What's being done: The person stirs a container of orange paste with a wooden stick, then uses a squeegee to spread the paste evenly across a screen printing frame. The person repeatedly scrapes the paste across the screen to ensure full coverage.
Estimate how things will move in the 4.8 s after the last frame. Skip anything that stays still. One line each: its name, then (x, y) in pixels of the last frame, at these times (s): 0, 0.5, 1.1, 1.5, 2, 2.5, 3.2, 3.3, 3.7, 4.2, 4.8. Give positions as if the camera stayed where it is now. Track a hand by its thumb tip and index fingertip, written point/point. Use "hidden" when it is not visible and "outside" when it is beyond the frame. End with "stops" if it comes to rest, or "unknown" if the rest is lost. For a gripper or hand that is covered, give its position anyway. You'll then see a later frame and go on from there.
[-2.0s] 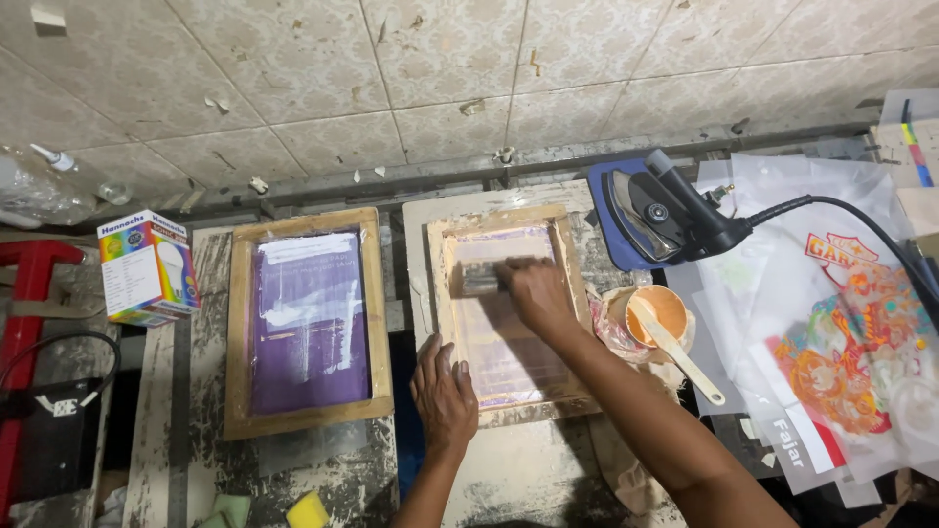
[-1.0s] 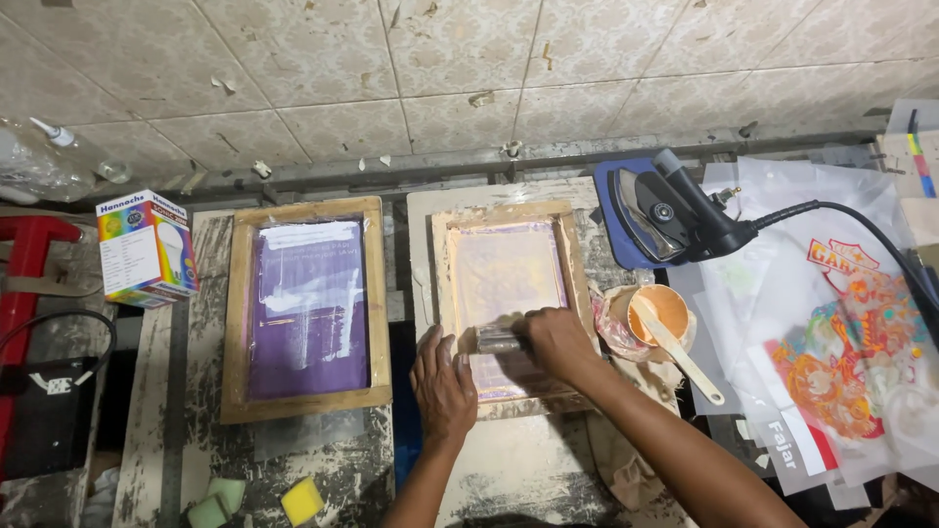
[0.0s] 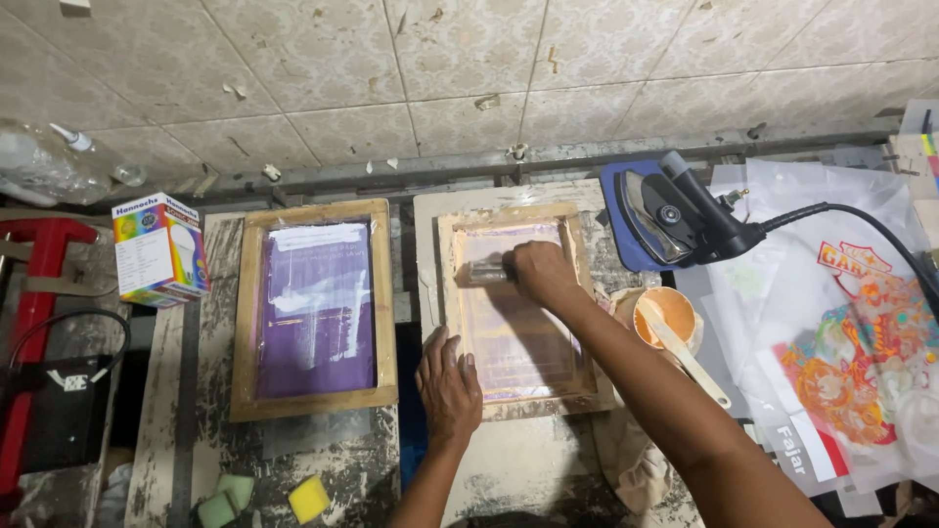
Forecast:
ink-stained squeegee: (503, 270) (513, 291) (506, 255) (512, 320) (505, 281) (499, 242) (509, 339) (506, 323) (509, 307) (506, 279) (509, 274)
right hand: (519, 267)/(515, 269) (537, 283)/(529, 294) (526, 246)/(512, 251) (532, 325)/(528, 325) (514, 292)/(507, 277) (518, 234)/(515, 249) (530, 335)/(516, 336) (538, 320)/(530, 323) (518, 317)/(503, 297) (513, 272)/(509, 277) (508, 269)/(506, 270)

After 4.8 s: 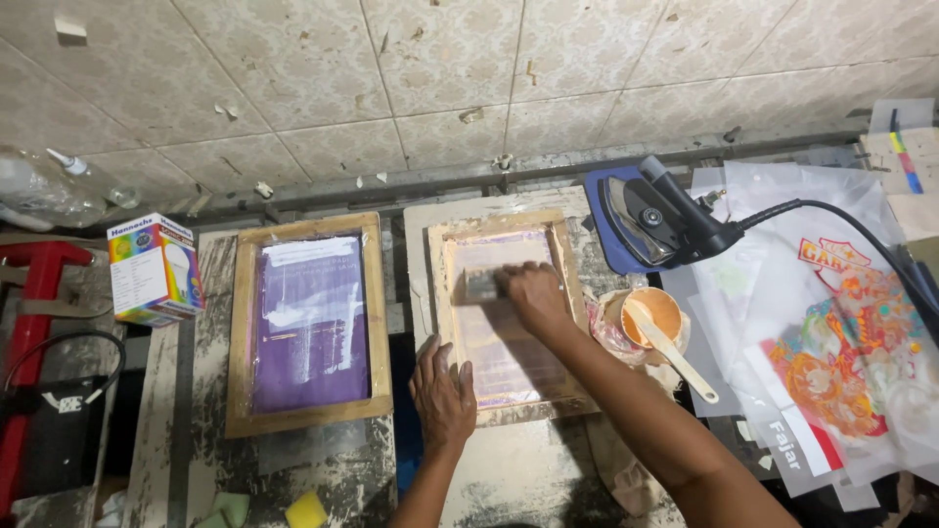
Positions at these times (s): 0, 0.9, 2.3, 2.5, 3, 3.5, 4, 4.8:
ink-stained squeegee: (500, 283) (510, 344) (505, 347) (502, 290) (503, 281) (509, 332) (500, 300) (502, 337)
right hand: (499, 279)/(498, 280) (528, 342)/(512, 339) (521, 342)/(519, 347) (519, 283)/(507, 285) (520, 273)/(506, 273) (524, 327)/(519, 337) (505, 312)/(498, 292) (524, 340)/(503, 331)

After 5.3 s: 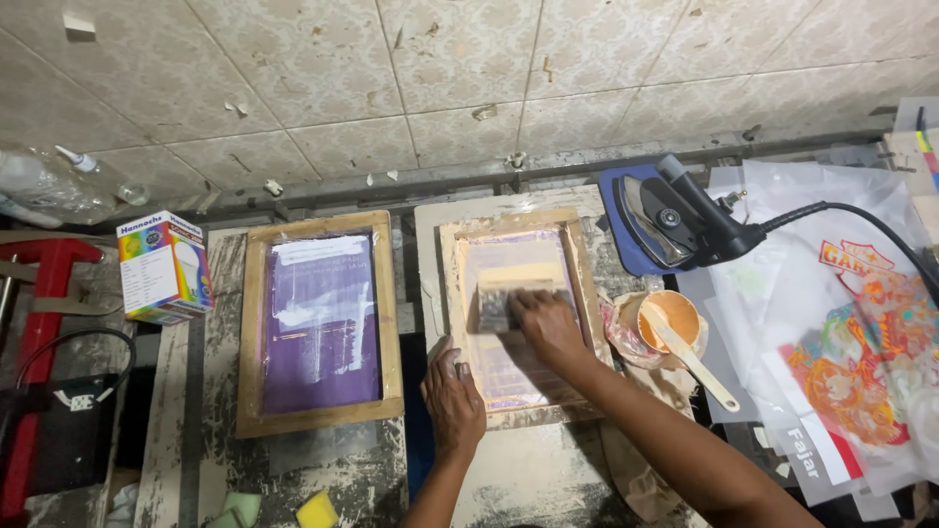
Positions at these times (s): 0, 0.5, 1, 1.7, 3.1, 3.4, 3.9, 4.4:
ink-stained squeegee: (514, 305) (505, 264) (521, 334) (509, 265) (498, 272) (516, 354) (516, 317) (512, 278)
right hand: (517, 303)/(511, 300) (529, 259)/(524, 270) (548, 336)/(539, 337) (527, 265)/(523, 269) (504, 265)/(506, 282) (527, 356)/(524, 362) (520, 325)/(518, 315) (525, 274)/(514, 272)

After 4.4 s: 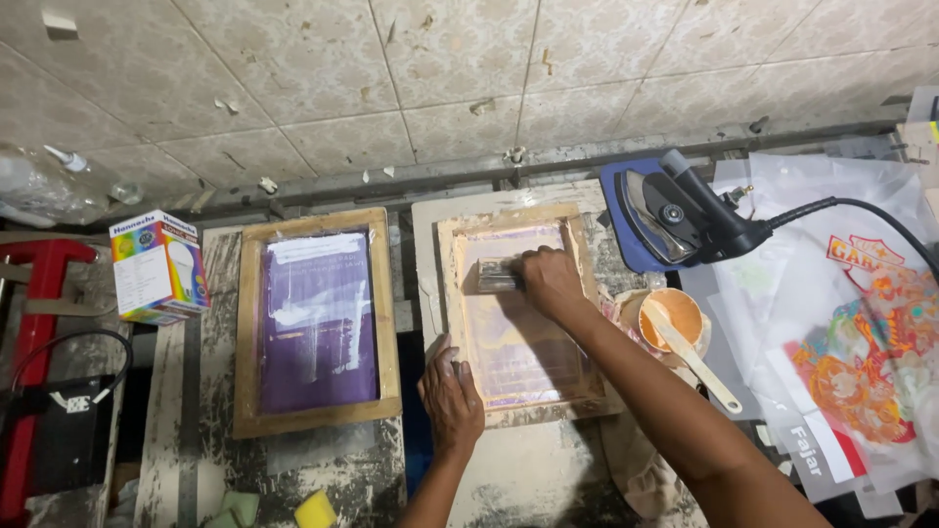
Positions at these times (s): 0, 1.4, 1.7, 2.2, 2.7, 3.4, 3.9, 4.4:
ink-stained squeegee: (511, 274) (505, 287) (518, 361) (513, 333) (514, 294) (514, 314) (502, 269) (512, 311)
right hand: (523, 271)/(512, 269) (511, 282)/(508, 285) (526, 365)/(530, 355) (541, 338)/(506, 321) (524, 286)/(523, 288) (528, 326)/(516, 302) (507, 263)/(514, 275) (524, 306)/(518, 307)

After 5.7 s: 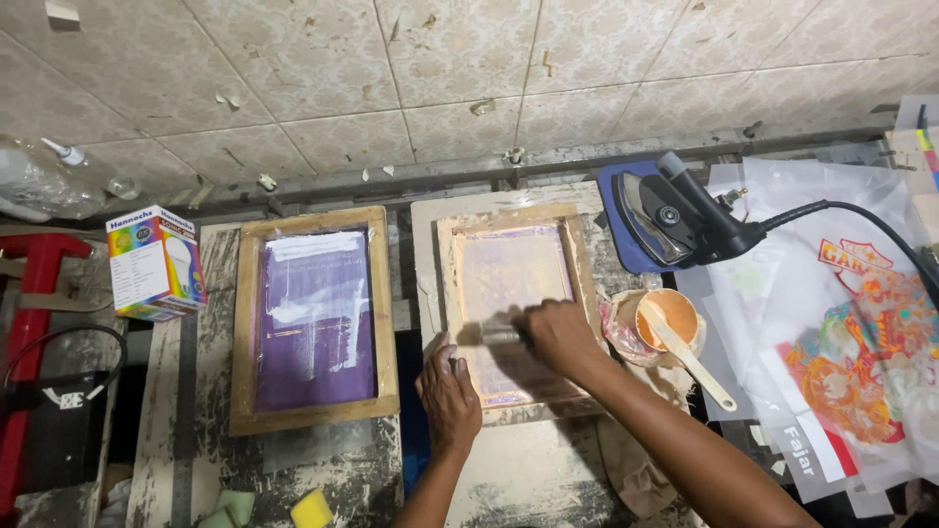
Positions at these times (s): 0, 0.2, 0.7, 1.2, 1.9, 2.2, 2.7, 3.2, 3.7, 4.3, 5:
ink-stained squeegee: (514, 331) (508, 285) (505, 257) (518, 360) (640, 386) (678, 402) (701, 390) (639, 388) (526, 269) (510, 301) (509, 330)
left hand: (457, 362)/(457, 349) (458, 362)/(458, 349) (457, 363)/(458, 349) (457, 362)/(458, 350) (471, 392)/(448, 375) (469, 397)/(444, 376) (458, 351)/(424, 325) (462, 398)/(438, 376) (471, 363)/(447, 340) (460, 359)/(443, 339) (458, 357)/(442, 339)
right hand: (534, 324)/(530, 333) (505, 284)/(507, 289) (512, 247)/(517, 268) (534, 369)/(526, 356) (631, 394)/(644, 388) (665, 409)/(679, 401) (693, 400)/(706, 385) (641, 391)/(647, 377) (537, 301)/(541, 281) (518, 312)/(506, 290) (523, 341)/(529, 348)

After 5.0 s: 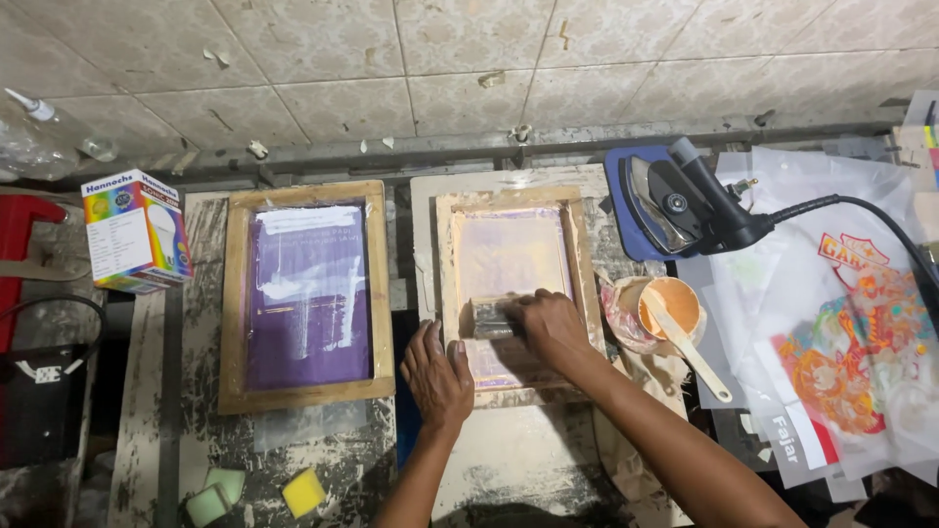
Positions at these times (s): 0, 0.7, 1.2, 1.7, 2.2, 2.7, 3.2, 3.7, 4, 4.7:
ink-stained squeegee: (508, 315) (511, 282) (509, 314) (506, 277) (502, 248) (514, 315) (505, 271) (495, 267) (503, 325) (507, 305)
right hand: (521, 328)/(527, 334) (521, 293)/(524, 293) (524, 329)/(533, 333) (510, 295)/(503, 264) (515, 256)/(521, 260) (536, 332)/(540, 327) (514, 288)/(517, 284) (509, 272)/(513, 279) (519, 339)/(518, 338) (519, 318)/(522, 321)

